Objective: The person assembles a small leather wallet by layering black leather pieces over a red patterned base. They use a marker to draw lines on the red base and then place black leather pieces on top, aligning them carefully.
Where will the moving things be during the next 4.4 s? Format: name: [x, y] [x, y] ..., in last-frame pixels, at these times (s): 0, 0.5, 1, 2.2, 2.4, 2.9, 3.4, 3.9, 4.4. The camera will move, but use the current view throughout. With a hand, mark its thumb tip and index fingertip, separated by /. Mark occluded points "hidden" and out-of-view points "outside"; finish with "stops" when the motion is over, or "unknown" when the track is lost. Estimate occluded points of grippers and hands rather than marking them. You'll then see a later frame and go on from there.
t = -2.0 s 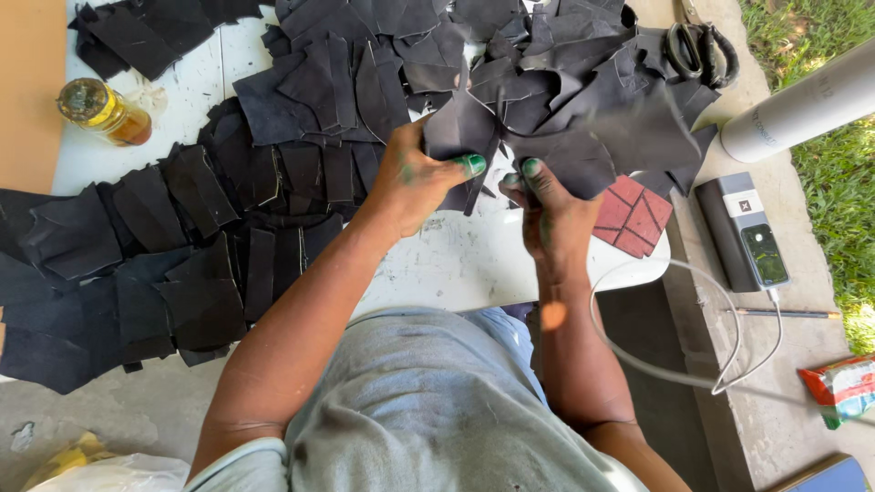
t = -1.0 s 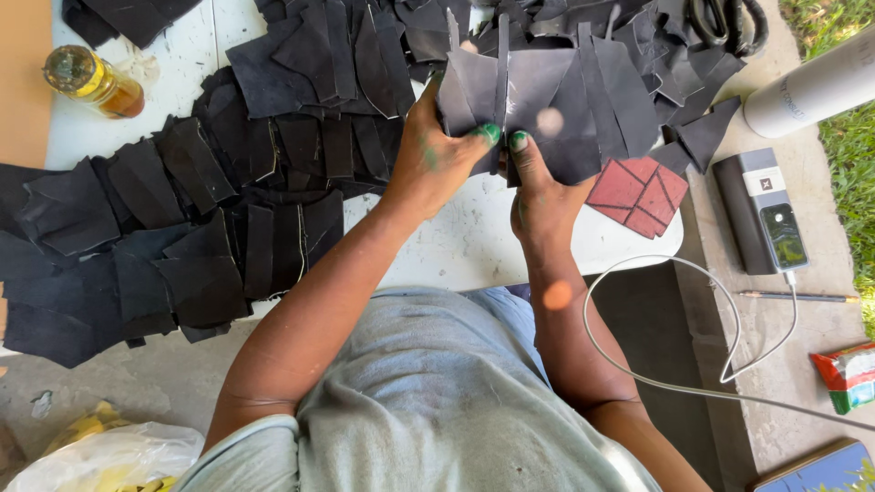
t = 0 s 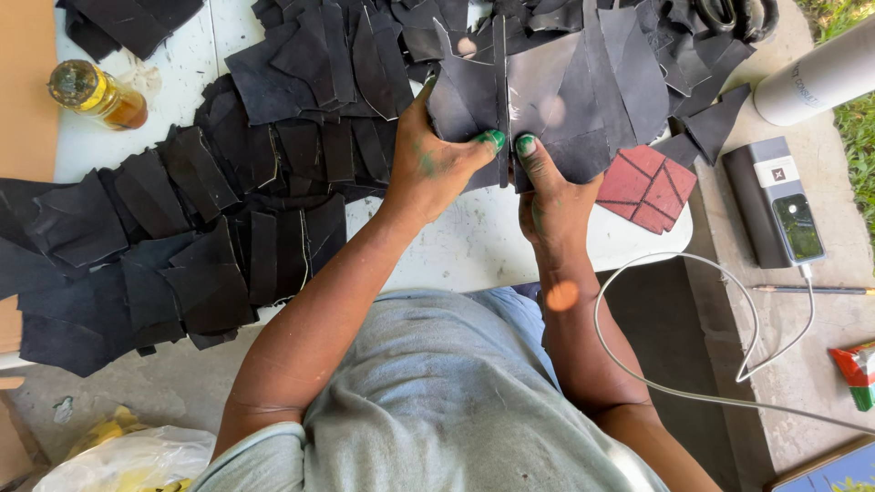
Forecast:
black leather patchwork panel: [547, 98] [523, 102] [512, 108] [534, 104] [556, 109] [515, 183] [512, 209] [488, 200] [498, 199]
left hand: [495, 136]/[479, 96] [503, 165]/[490, 96] [482, 171]/[483, 145] [496, 147]/[493, 136] [492, 153]/[489, 150] [467, 185]/[479, 163] [473, 193]/[472, 180] [451, 223]/[428, 152] [445, 238]/[445, 192]
right hand: [526, 144]/[553, 112] [530, 132]/[544, 109] [515, 161]/[518, 152] [526, 154]/[552, 123] [506, 147]/[514, 140] [535, 321]/[516, 294] [503, 195]/[502, 143] [512, 204]/[514, 151] [475, 239]/[465, 201]

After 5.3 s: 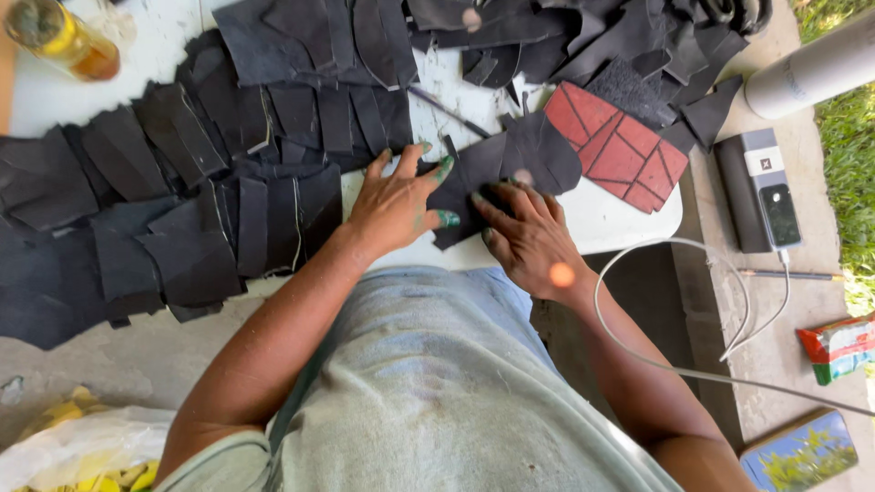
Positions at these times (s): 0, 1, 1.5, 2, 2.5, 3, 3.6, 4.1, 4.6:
black leather patchwork panel: [498, 175] [503, 171] [494, 152] [491, 158] [495, 149] [491, 156] [493, 155] [494, 157] [482, 204]
red patterned wallet base: [615, 146] [615, 146] [615, 146] [615, 146] [615, 146] [615, 146] [615, 146] [615, 146] [648, 135]
left hand: [445, 219]/[445, 161] [444, 220]/[449, 155] [444, 209]/[446, 145] [439, 206]/[445, 153] [444, 210]/[457, 172] [447, 211]/[444, 154] [459, 225]/[442, 159] [455, 233]/[449, 167] [445, 243]/[471, 196]
right hand: [479, 222]/[464, 186] [474, 217]/[469, 170] [478, 225]/[475, 177] [488, 232]/[478, 205] [489, 233]/[480, 193] [495, 239]/[488, 212] [487, 244]/[482, 211] [514, 243]/[525, 242] [598, 140]/[600, 126]

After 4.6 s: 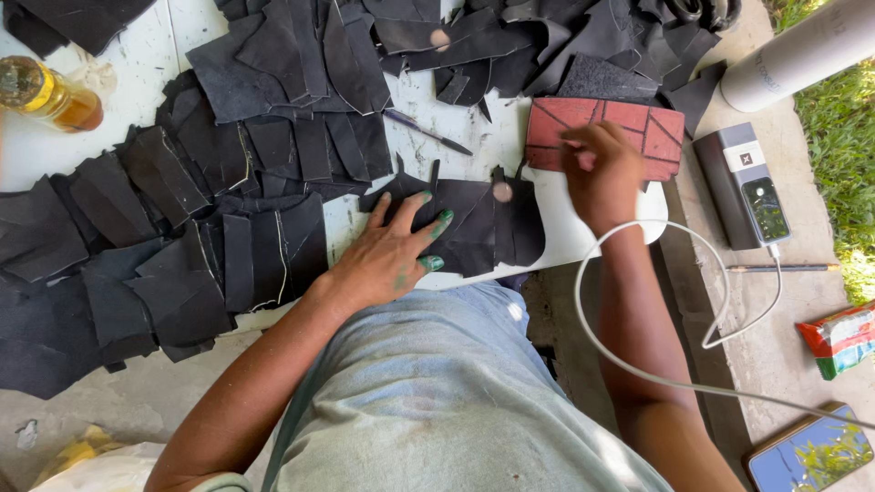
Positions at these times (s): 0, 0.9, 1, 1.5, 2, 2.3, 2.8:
black leather patchwork panel: [458, 221] [481, 205] [480, 202] [474, 190] [483, 171] [484, 169] [488, 161]
red patterned wallet base: [606, 138] [606, 136] [608, 131] [661, 79] [493, 170] [493, 159] [493, 159]
dark marker pen: [428, 133] [676, 85] [677, 84] [841, 59] [617, 99] [633, 110] [630, 112]
left hand: [427, 263]/[447, 215] [421, 221]/[403, 160] [419, 213]/[405, 155] [383, 152]/[408, 152] [420, 178]/[417, 152] [410, 162]/[406, 126] [412, 150]/[410, 122]
right hand: [561, 148]/[559, 135] [646, 154]/[682, 112] [641, 161]/[682, 102] [729, 100]/[744, 75] [541, 184]/[552, 117] [543, 167]/[543, 146] [556, 158]/[552, 134]

